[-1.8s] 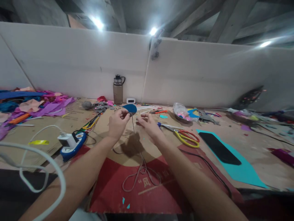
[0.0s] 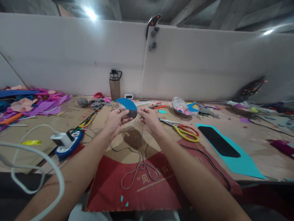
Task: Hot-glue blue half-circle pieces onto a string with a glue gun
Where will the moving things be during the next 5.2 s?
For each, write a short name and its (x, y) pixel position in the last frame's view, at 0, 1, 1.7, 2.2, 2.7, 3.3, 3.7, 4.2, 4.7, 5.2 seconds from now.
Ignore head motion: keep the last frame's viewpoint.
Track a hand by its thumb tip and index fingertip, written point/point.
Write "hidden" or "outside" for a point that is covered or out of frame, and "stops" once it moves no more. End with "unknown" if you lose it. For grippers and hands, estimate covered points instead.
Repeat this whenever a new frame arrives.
blue and gray half-circle piece: (129, 106) (135, 109) (137, 108) (137, 108) (134, 104) (136, 107) (136, 108) (136, 109) (136, 108) (137, 106)
left hand: (129, 110)/(128, 111) (135, 114)/(135, 111) (133, 112)/(131, 112) (132, 111)/(130, 111) (130, 112)/(129, 111) (132, 111)/(130, 111) (132, 110)/(129, 112) (131, 110)/(129, 113) (130, 108)/(129, 111) (132, 112)/(131, 110)
right hand: (137, 110)/(138, 112) (135, 111)/(136, 112) (135, 111)/(134, 112) (136, 111)/(135, 112) (134, 112)/(132, 111) (135, 112)/(132, 111) (135, 112)/(133, 112) stops

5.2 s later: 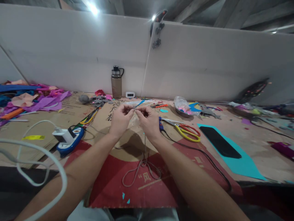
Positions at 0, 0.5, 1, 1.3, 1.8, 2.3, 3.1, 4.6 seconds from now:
blue and gray half-circle piece: (140, 104) (141, 106) (141, 106) (141, 106) (128, 99) (126, 97) (120, 97) (129, 103)
gray string: (144, 160) (144, 160) (144, 160) (144, 160) (140, 160) (139, 160) stops
blue hot glue gun: (161, 123) (161, 123) (161, 123) (161, 123) (161, 123) (154, 119) (163, 109) (146, 112)
left hand: (134, 109)/(134, 108) (136, 109)/(134, 109) (136, 108)/(134, 108) (136, 107)/(133, 109) (121, 102)/(120, 102) (118, 102)/(119, 101) (113, 102)/(113, 101) (124, 105)/(123, 106)
right hand: (138, 110)/(136, 110) (139, 110)/(137, 110) (138, 110)/(136, 111) (137, 111)/(135, 111) (133, 120)/(131, 122) (156, 121)/(161, 120) (155, 116)/(157, 108) (143, 118)/(142, 114)

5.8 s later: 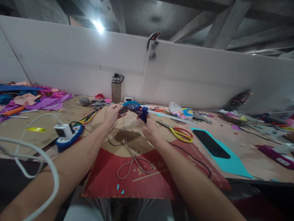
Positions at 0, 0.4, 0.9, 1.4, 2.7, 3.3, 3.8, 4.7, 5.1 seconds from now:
blue and gray half-circle piece: (129, 106) (128, 104) (128, 103) (127, 102) (133, 104) (135, 105) (137, 106) (140, 106) (140, 106)
blue hot glue gun: (142, 112) (142, 112) (143, 111) (144, 111) (139, 122) stops
left hand: (124, 105)/(122, 107) (123, 105)/(122, 106) (122, 105)/(121, 105) (120, 104)/(121, 104) (125, 105)/(125, 107) (126, 106)/(126, 106) (128, 104)/(131, 106) (123, 105)/(121, 110) (121, 106)/(123, 107)
right hand: (139, 118)/(139, 113) (140, 118)/(139, 115) (141, 118)/(141, 114) (141, 118)/(142, 112) (135, 108)/(133, 110) unknown

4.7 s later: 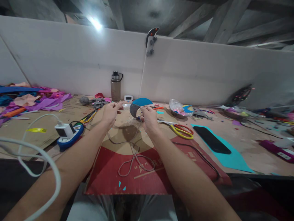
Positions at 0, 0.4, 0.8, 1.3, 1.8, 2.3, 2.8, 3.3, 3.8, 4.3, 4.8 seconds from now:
blue and gray half-circle piece: (140, 104) (140, 104) (140, 104) (140, 104) (137, 105) (136, 106) (130, 108) (130, 109) (131, 105) (133, 106) (128, 104)
left hand: (122, 103)/(121, 108) (121, 105)/(123, 106) (121, 103)/(121, 105) (125, 104)/(125, 103) (132, 107)/(130, 111) (137, 114)/(136, 111) (135, 113)/(134, 114) (133, 112)/(133, 114) (132, 110)/(134, 111) (134, 110)/(133, 111) (129, 107)/(128, 108)
right hand: (141, 106)/(144, 109) (142, 106)/(144, 110) (142, 106)/(144, 110) (142, 106)/(145, 110) (137, 108)/(137, 110) (137, 109)/(135, 110) (136, 109)/(134, 110) (134, 110)/(134, 111) (136, 109)/(137, 109) (137, 109)/(136, 110) (136, 108)/(135, 108)

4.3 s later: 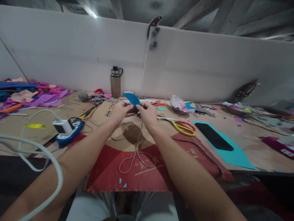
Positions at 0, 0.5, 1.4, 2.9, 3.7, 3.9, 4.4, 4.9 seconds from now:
blue and gray half-circle piece: (133, 101) (128, 99) (122, 98) (122, 95) stops
left hand: (135, 106)/(133, 107) (129, 102)/(128, 104) (124, 100)/(122, 103) (124, 99)/(124, 100) (127, 100)/(126, 102) (126, 99)/(125, 101) (124, 99)/(123, 99) (124, 99)/(123, 99)
right hand: (137, 105)/(136, 106) (136, 104)/(135, 104) (135, 108)/(134, 111) (142, 109)/(142, 107) (139, 111)/(139, 106) (140, 111)/(140, 107) stops

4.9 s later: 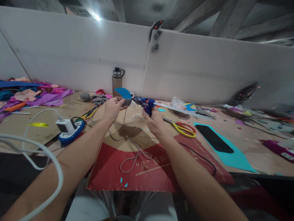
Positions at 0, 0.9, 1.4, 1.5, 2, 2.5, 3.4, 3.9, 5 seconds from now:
blue and gray half-circle piece: (124, 95) (124, 95) (126, 96) (128, 97) (130, 97) (132, 98) (132, 100) (132, 100) (134, 101)
blue hot glue gun: (147, 104) (150, 107) (148, 119) (148, 119) (148, 119) (148, 119) hidden hidden hidden
left hand: (126, 100)/(125, 100) (125, 99)/(124, 100) (126, 100)/(126, 100) (127, 100)/(127, 101) (131, 101)/(130, 101) (132, 102)/(131, 103) (131, 104)/(130, 103) (131, 103)/(131, 103) (134, 104)/(132, 106)
right hand: (144, 111)/(143, 106) (145, 110)/(146, 110) (153, 111)/(156, 113) (146, 107)/(148, 109) (137, 104)/(138, 106) (141, 103)/(141, 104) (139, 105)/(143, 108) stops

